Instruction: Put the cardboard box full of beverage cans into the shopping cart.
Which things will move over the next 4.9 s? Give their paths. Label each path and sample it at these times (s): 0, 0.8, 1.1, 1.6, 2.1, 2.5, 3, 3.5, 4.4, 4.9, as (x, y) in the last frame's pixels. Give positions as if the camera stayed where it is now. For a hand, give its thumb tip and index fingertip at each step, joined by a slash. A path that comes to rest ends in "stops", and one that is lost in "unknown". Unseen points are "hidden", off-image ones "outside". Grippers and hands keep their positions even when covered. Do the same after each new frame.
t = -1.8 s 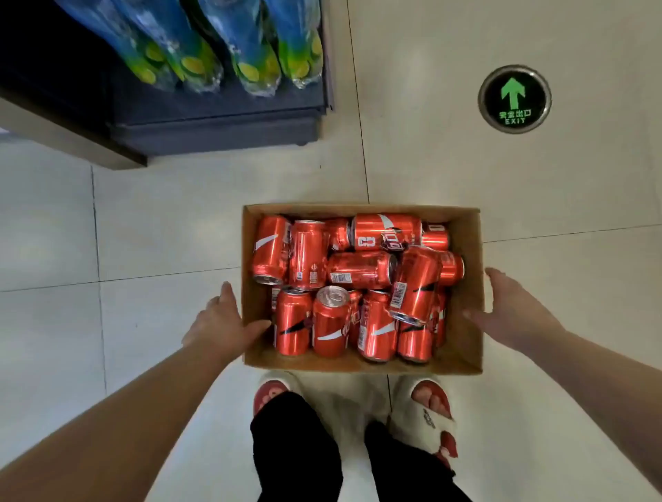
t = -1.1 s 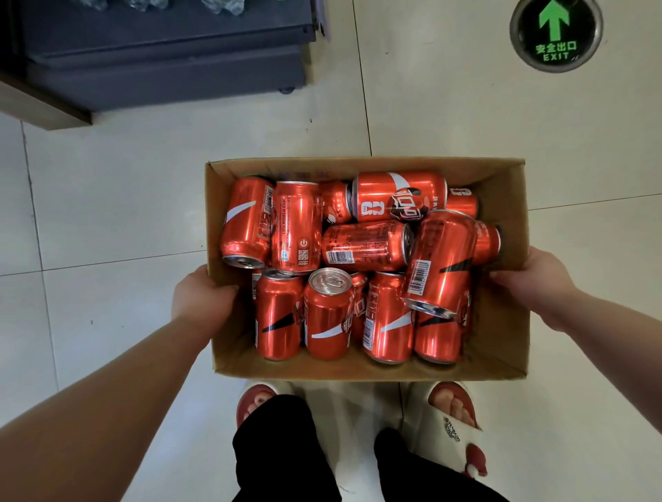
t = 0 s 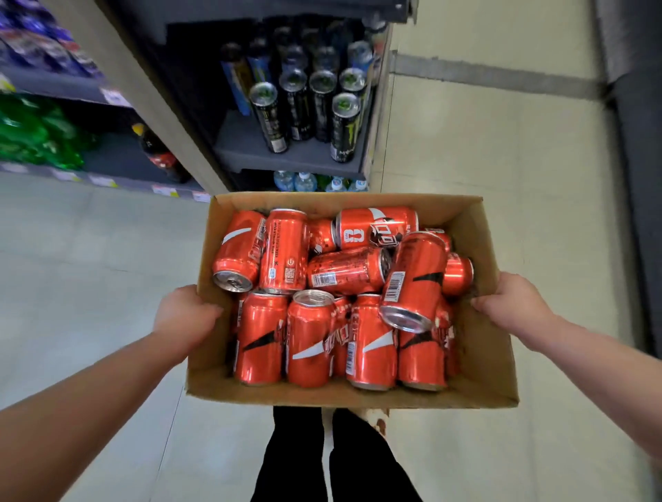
cardboard box of red cans: (352, 300) outside outside outside outside outside outside outside outside outside
left hand: (220, 307)/(215, 307) outside outside outside outside outside outside outside outside outside
right hand: (476, 302)/(474, 298) (226, 279)/(211, 278) outside outside outside outside outside outside outside outside

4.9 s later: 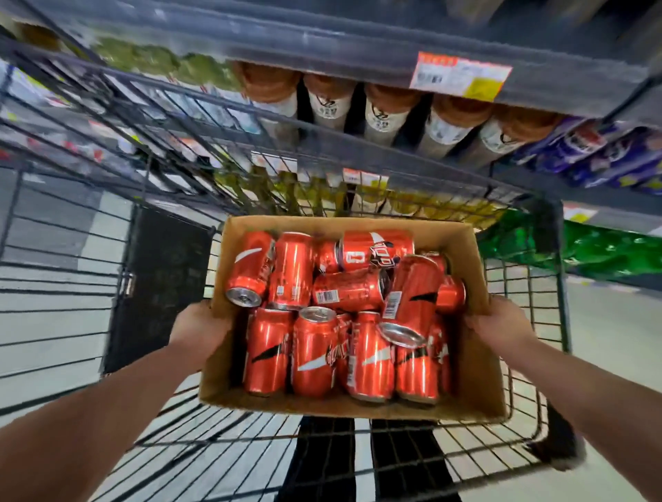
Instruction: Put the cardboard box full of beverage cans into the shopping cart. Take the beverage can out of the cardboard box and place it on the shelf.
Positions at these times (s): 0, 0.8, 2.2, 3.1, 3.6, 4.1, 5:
red Coca-Cola can: (411, 300) (411, 300) (418, 318) (550, 357) hidden hidden hidden
red Coca-Cola can: (314, 351) (314, 351) (326, 339) (362, 319) outside outside outside
left hand: (229, 318)/(229, 322) (257, 321)/(246, 309) (348, 355)/(308, 317) (414, 351)/(392, 294) outside unknown
right hand: (467, 321)/(468, 317) (439, 315)/(441, 306) (397, 318)/(425, 295) (479, 338)/(521, 303) outside unknown

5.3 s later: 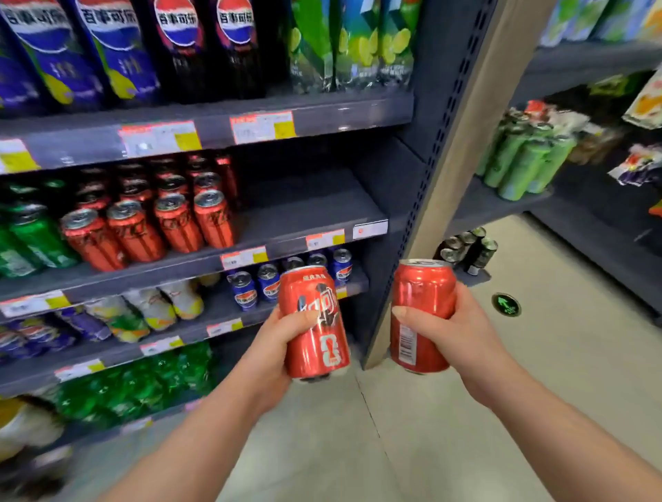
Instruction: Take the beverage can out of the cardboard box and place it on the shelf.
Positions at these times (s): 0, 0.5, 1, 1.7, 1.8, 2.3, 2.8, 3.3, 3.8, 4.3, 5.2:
red Coca-Cola can: (422, 316) (343, 223) (324, 187) (305, 182) (299, 176) (282, 168) (267, 159) stops
red Coca-Cola can: (313, 322) (285, 235) (284, 201) (278, 198) (279, 198) (277, 197) (273, 196) (285, 185) (296, 181) (290, 162) (289, 161)
left hand: (322, 327)/(323, 301) (296, 254)/(287, 237) (284, 215)/(271, 196) (278, 212)/(263, 192) (278, 213)/(263, 192) (279, 213)/(266, 194) (280, 214)/(267, 196) (293, 206)/(273, 180) (304, 204)/(276, 173) (296, 228)/(283, 207) (296, 228)/(284, 207)
right hand: (387, 311)/(414, 284) (325, 224)/(342, 207) (308, 189)/(323, 170) (297, 205)/(306, 173) (288, 199)/(300, 172) (278, 188)/(284, 166) (264, 179)/(271, 160) (302, 169)/(303, 157) (291, 205)/(292, 174) (289, 174)/(294, 153) (288, 172)/(291, 153)

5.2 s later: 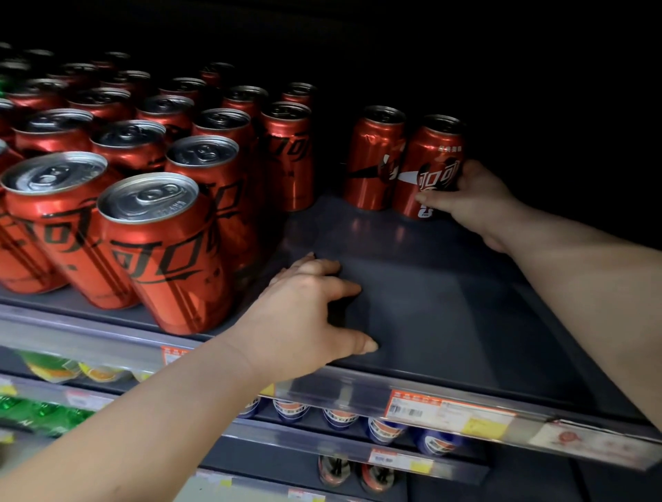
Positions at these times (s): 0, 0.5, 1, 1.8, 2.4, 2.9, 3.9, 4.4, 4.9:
red Coca-Cola can: (429, 168) (429, 166) (442, 157) (436, 160) stops
left hand: (379, 338)/(372, 268) (381, 339)/(372, 268) (380, 337)/(371, 266) (382, 332)/(373, 263) (378, 337)/(370, 265) (384, 333)/(361, 285) unknown
right hand: (413, 194)/(435, 159) (410, 192)/(442, 160) (424, 184)/(464, 156) (356, 167)/(392, 163) (377, 179)/(402, 163) (413, 305)/(426, 259) unknown

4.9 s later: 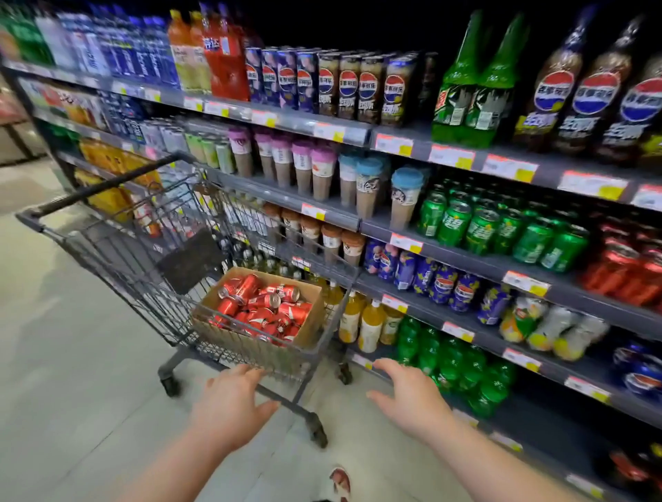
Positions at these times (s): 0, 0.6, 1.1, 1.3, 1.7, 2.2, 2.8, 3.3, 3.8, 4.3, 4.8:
red Coca-Cola can: hidden (274, 332) (274, 332) (274, 332) (276, 330) (283, 313) (320, 272) (477, 424) outside outside outside
red Coca-Cola can: hidden (257, 324) (257, 324) (257, 324) (257, 324) (257, 326) (291, 249) (434, 350) outside outside outside
left hand: (283, 392)/(271, 359) (257, 290)/(252, 282) (257, 304)/(255, 301) (256, 308)/(256, 305) (259, 319)/(256, 315) (264, 325)/(258, 319) (294, 252)/(297, 246) (438, 369)/(442, 341) outside outside outside
right hand: (364, 390)/(367, 359) (308, 288)/(311, 281) (276, 311)/(282, 310) (269, 314)/(289, 319) (266, 318)/(285, 328) (274, 308)/(291, 307) (311, 267)/(327, 269) (461, 398)/(499, 421) outside outside outside

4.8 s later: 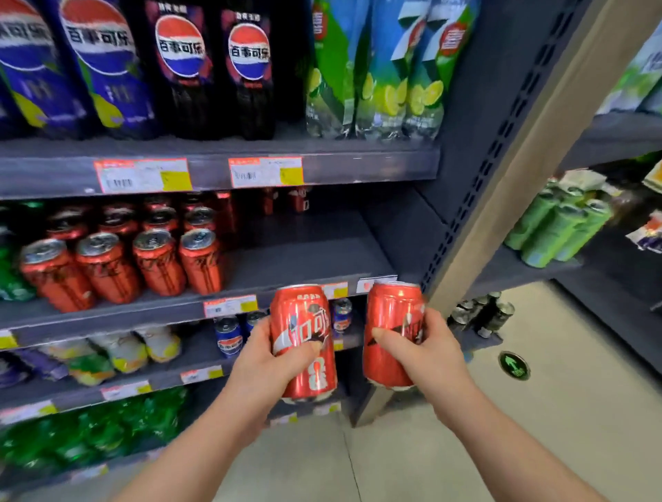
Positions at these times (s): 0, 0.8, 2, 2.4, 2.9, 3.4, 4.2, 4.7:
red Coca-Cola can: (393, 334) (334, 211) (318, 194) stops
red Coca-Cola can: (303, 343) (296, 247) (289, 243) (291, 243) (287, 244) (288, 237) (318, 218) (340, 189)
left hand: (319, 350)/(302, 318) (305, 258)/(288, 233) (297, 258)/(287, 232) (299, 258)/(288, 233) (296, 259)/(287, 235) (306, 256)/(284, 223) (302, 266)/(282, 240) (300, 270)/(283, 241)
right hand: (368, 329)/(394, 309) (321, 208)/(339, 198) (316, 206)/(322, 185) (308, 207)/(321, 184) (309, 206)/(323, 182) (321, 198)/(333, 182) (309, 229)/(321, 203) (331, 196)/(341, 181)

